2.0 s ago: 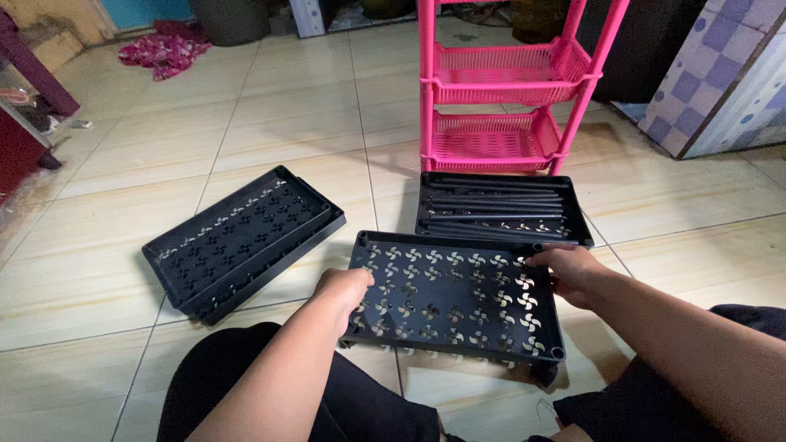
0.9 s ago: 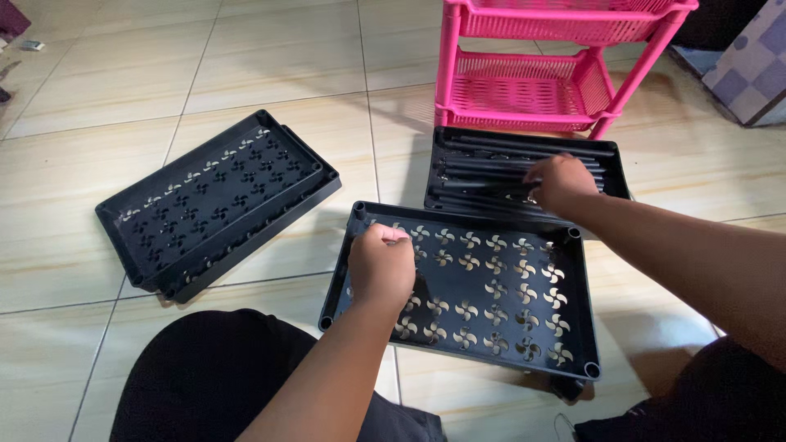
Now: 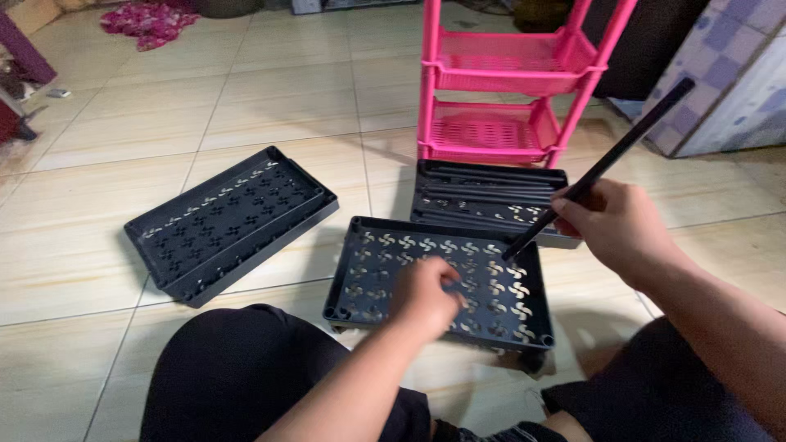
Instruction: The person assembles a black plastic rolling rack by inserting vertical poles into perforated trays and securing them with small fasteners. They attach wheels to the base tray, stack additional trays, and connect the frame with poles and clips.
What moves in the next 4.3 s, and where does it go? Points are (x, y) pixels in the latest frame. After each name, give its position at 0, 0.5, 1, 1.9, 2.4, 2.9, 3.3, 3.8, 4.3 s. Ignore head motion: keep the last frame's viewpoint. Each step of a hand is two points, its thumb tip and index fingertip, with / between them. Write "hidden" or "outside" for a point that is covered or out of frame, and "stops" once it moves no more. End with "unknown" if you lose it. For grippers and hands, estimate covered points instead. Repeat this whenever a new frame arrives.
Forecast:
black perforated tray with wheels: (440, 280) (402, 269) (401, 267) (398, 266) (404, 268) (399, 264) (389, 259) (351, 247) (327, 216)
black plastic pole: (598, 169) (595, 234) (565, 250) (592, 249) (574, 257) (546, 255) (527, 244) (444, 236) (399, 187)
left hand: (463, 298)/(455, 280) (438, 328)/(436, 323) (493, 333)/(488, 313) (469, 319)/(482, 321) (471, 323)/(481, 325) (472, 318)/(479, 320) (451, 278)/(463, 283) (395, 279)/(402, 280) (380, 271)/(387, 257)
right hand: (559, 205)/(557, 209) (560, 266)/(565, 260) (539, 285)/(542, 269) (556, 283)/(558, 275) (540, 293)/(547, 279) (525, 306)/(521, 294) (503, 304)/(500, 300) (433, 295)/(436, 290) (394, 244)/(395, 242)

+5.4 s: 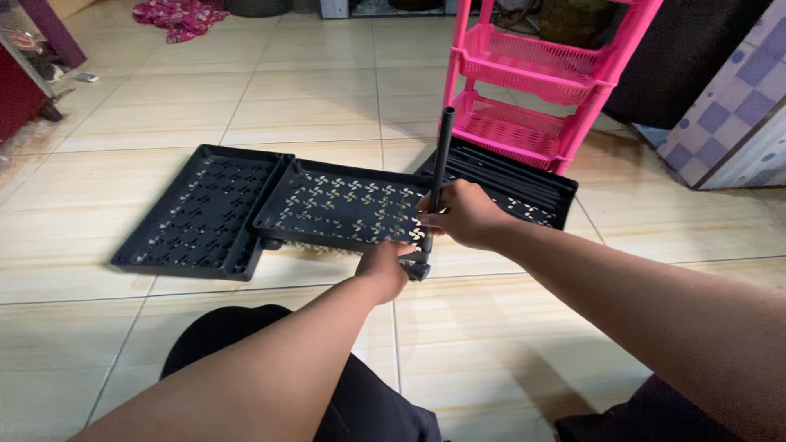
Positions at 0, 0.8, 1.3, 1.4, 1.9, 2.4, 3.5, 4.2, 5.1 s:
left hand: (399, 267)/(412, 247) (404, 268)/(412, 250) (404, 268)/(412, 251) (404, 267)/(412, 250) (400, 270)/(413, 250) (398, 270)/(412, 251) (398, 270)/(413, 250) (400, 270)/(414, 249) (423, 269)/(412, 258)
right hand: (421, 220)/(423, 215) (423, 215)/(428, 207) (432, 219)/(429, 211) (432, 220)/(432, 210) (429, 220)/(429, 211) (430, 223)/(428, 217) (420, 213)/(424, 200) (425, 213)/(430, 200) (434, 227)/(429, 218)

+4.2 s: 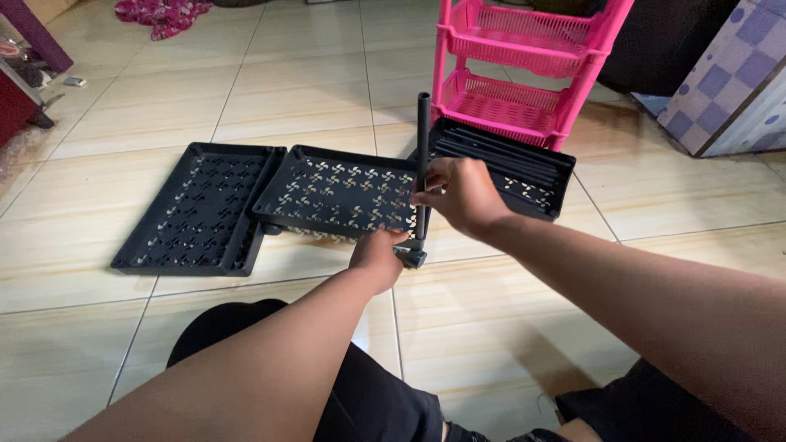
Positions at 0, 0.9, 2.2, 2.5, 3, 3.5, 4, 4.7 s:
black perforated tray with wheels: (341, 195) (341, 193) (343, 206) (346, 209) (355, 202) (382, 200) (375, 208) (377, 202)
black plastic pole: (422, 167) (427, 167) (324, 208) stops
black plastic pole: hidden hidden hidden hidden (470, 180) (542, 142) (478, 173) (450, 169)
left hand: (393, 258)/(406, 237) (417, 256)/(405, 246) (462, 264)/(451, 266) (436, 231)/(430, 215) (428, 226)/(432, 230) (428, 244)/(428, 248) (431, 269)/(430, 260) (441, 258)/(442, 247)
right hand: (413, 200)/(418, 186) (424, 213)/(418, 204) (409, 250)/(387, 218) (483, 194)/(482, 182) (511, 214)/(518, 206) (486, 205)/(486, 196) (450, 245)/(452, 233) (432, 240)/(452, 233)

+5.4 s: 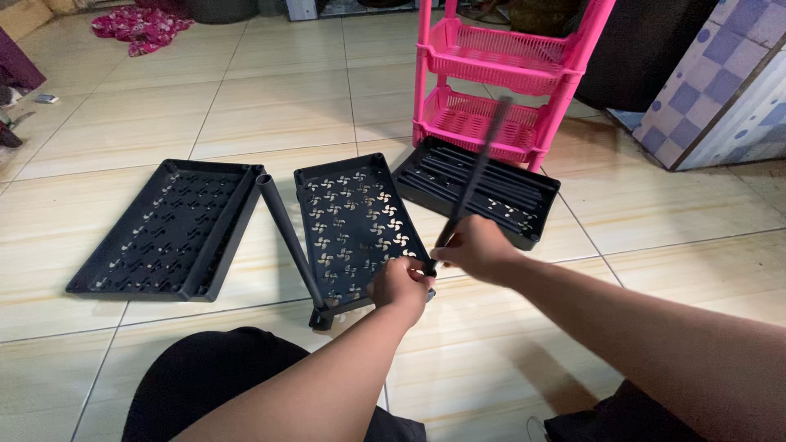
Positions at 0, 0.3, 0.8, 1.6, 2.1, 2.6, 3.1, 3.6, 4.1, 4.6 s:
black plastic pole: (469, 182) (505, 193) (454, 207) (442, 202) (433, 205) (436, 203) (427, 199) (430, 205) stops
left hand: (430, 281)/(426, 275) (426, 281)/(427, 274) (428, 284)/(424, 276) (458, 232)/(435, 218) (444, 231)/(430, 217) (408, 288)/(411, 282) (397, 284)/(404, 284) stops
right hand: (440, 257)/(446, 255) (450, 259)/(448, 245) (432, 271)/(429, 264) (466, 298)/(458, 277) (454, 204)/(444, 178) (432, 267)/(410, 240) (419, 274)/(417, 264) (421, 276)/(428, 264) (423, 261)/(414, 241) (417, 269)/(419, 256)

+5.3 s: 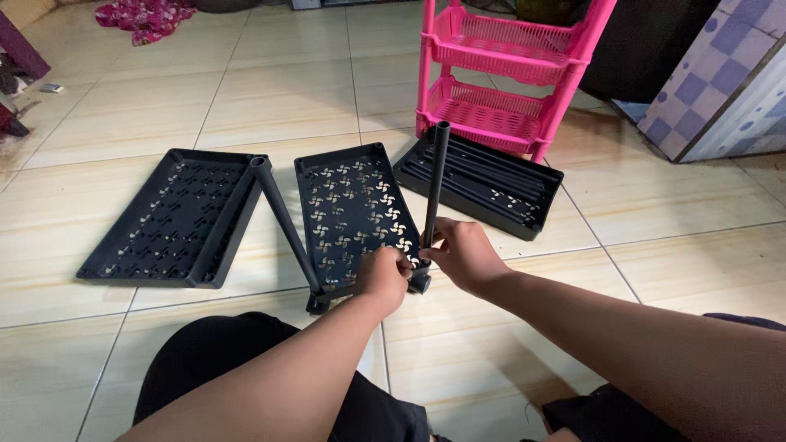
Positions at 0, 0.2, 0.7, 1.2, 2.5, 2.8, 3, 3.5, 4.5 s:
left hand: (404, 269)/(408, 269) (423, 257)/(415, 240) (455, 209)/(444, 205) (488, 156)/(461, 176) (455, 199)/(448, 189) (422, 247)/(412, 230) (432, 247)/(412, 230) (449, 218)/(436, 209) (395, 272)/(403, 272)
right hand: (425, 256)/(429, 243) (439, 271)/(433, 242) (429, 275)/(431, 263) (431, 275)/(434, 269) (430, 273)/(426, 263) (452, 258)/(442, 242) (443, 255)/(435, 241) (435, 270)/(428, 263) (422, 266)/(421, 255)

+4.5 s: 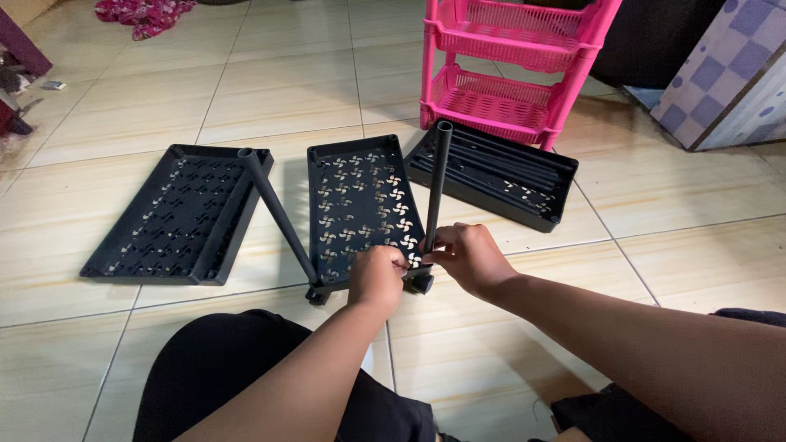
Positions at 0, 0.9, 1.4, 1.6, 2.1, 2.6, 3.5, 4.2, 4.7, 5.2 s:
black perforated tray with wheels: (364, 209) (363, 207) (351, 206) (330, 205) (323, 191) (308, 199) (410, 243) stops
black plastic pole: (436, 193) (436, 193) (265, 205) stops
black plastic pole: hidden hidden hidden hidden hidden hidden (474, 185) (465, 187) (599, 154) (553, 218)
left hand: (399, 266)/(406, 266) (397, 269)/(406, 266) (371, 275)/(383, 269) (320, 250)/(328, 259) (376, 235)/(366, 231) (316, 226)/(315, 238) (419, 287)/(409, 277) (462, 291)/(454, 282) (449, 297)/(450, 291) (461, 294)/(473, 293)
right hand: (426, 261)/(425, 250) (427, 260)/(420, 250) (424, 271)/(414, 240) (455, 255)/(450, 230) (466, 252)/(466, 235) (483, 270)/(482, 256) (530, 203)/(524, 205) (517, 213)/(521, 209) (523, 244)/(520, 236) (518, 292)/(514, 280)

